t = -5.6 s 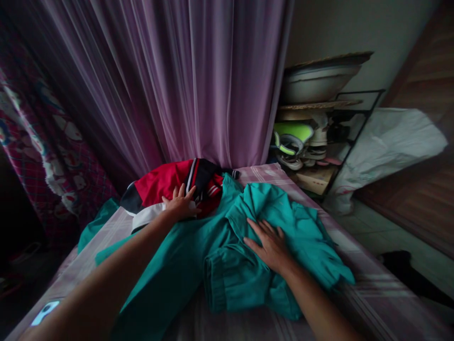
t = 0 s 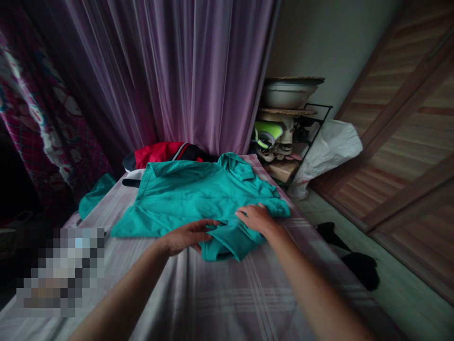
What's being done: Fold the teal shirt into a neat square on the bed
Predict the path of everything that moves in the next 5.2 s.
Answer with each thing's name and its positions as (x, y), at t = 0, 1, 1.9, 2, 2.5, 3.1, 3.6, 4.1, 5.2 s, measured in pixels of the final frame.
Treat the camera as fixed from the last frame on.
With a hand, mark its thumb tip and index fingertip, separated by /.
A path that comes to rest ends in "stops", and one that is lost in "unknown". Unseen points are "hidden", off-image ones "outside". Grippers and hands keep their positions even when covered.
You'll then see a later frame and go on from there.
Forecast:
teal long-sleeved shirt: (200, 201) (202, 210) (201, 197) (199, 196) (200, 207) (201, 208) (202, 212) (198, 211) (198, 216)
left hand: (213, 239)/(218, 226) (160, 169)/(155, 169) (150, 226)/(153, 217) (144, 224)/(153, 218) (130, 269)/(153, 246) (135, 227)/(124, 225) (122, 219)/(118, 224) (151, 217)/(148, 209) (153, 226)/(150, 213)

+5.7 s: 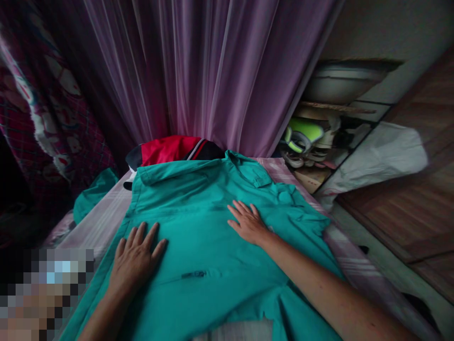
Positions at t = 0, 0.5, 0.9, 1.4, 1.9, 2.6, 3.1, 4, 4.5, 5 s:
teal long-sleeved shirt: (211, 229) (211, 229) (211, 229) (220, 241) (218, 232) (227, 246) (221, 237) (223, 243) (224, 244) (218, 231)
left hand: (162, 243)/(155, 224) (162, 239)/(156, 222) (169, 240)/(162, 225) outside (235, 245)/(224, 230) (239, 305)/(248, 282) (237, 309)/(250, 290) outside/(218, 325) outside/(212, 326) outside/(197, 313)
right hand: (231, 219)/(229, 205) (248, 235)/(243, 219) (286, 235)/(283, 221) (315, 252)/(304, 245) (348, 263)/(321, 253) (399, 177)/(345, 173) (288, 258)/(282, 224) (305, 299)/(307, 300) (330, 317)/(336, 319) (306, 272)/(306, 251)

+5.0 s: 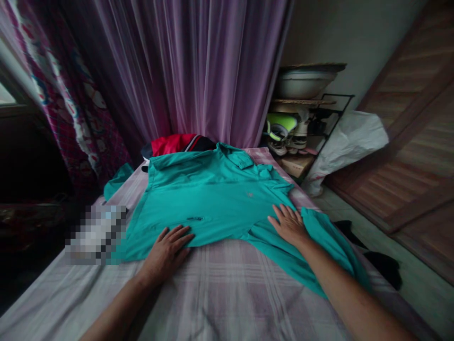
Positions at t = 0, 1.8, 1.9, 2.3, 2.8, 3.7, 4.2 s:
teal long-sleeved shirt: (211, 199) (207, 202) (209, 201) (210, 203) (214, 207) (210, 205) (210, 205)
left hand: (186, 248)/(194, 237) (145, 207)/(134, 200) (144, 209)/(135, 204) (148, 212)/(142, 209) (212, 198)/(209, 190) (212, 198)/(209, 190) (160, 206)/(159, 197)

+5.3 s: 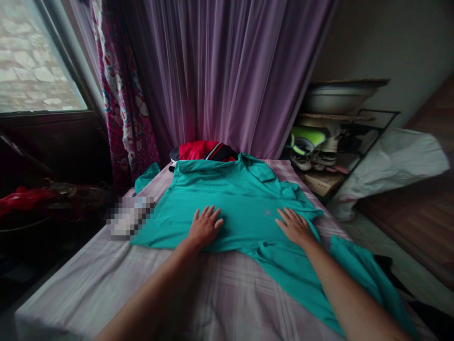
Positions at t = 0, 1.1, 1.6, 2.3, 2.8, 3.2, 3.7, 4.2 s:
left hand: (218, 219)/(218, 209) (185, 223)/(181, 212) (184, 223)/(181, 212) (194, 222)/(193, 212) (214, 235)/(214, 219) (214, 236)/(213, 220) (211, 231)/(212, 221) (186, 220)/(183, 210)
right hand: (278, 220)/(278, 210) (235, 259)/(237, 256) (239, 258)/(232, 249) (234, 238)/(230, 231) (286, 224)/(290, 216) (257, 214)/(257, 203) (265, 221)/(264, 213) (266, 221)/(264, 214)

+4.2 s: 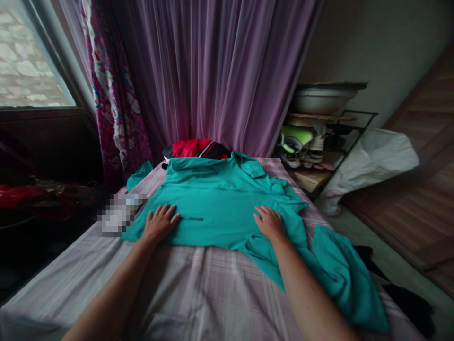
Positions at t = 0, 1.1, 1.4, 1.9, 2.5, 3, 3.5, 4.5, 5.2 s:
left hand: (178, 216)/(175, 206) (196, 208)/(195, 202) (171, 209)/(171, 201) (175, 209)/(174, 202) (171, 214)/(169, 205) stops
right hand: (256, 214)/(254, 208) (257, 216)/(255, 212) (257, 217)/(255, 212) (257, 216)/(254, 211) (257, 216)/(255, 212) (259, 217)/(256, 213) (277, 218)/(277, 213) (253, 208)/(252, 200) (255, 218)/(256, 209)

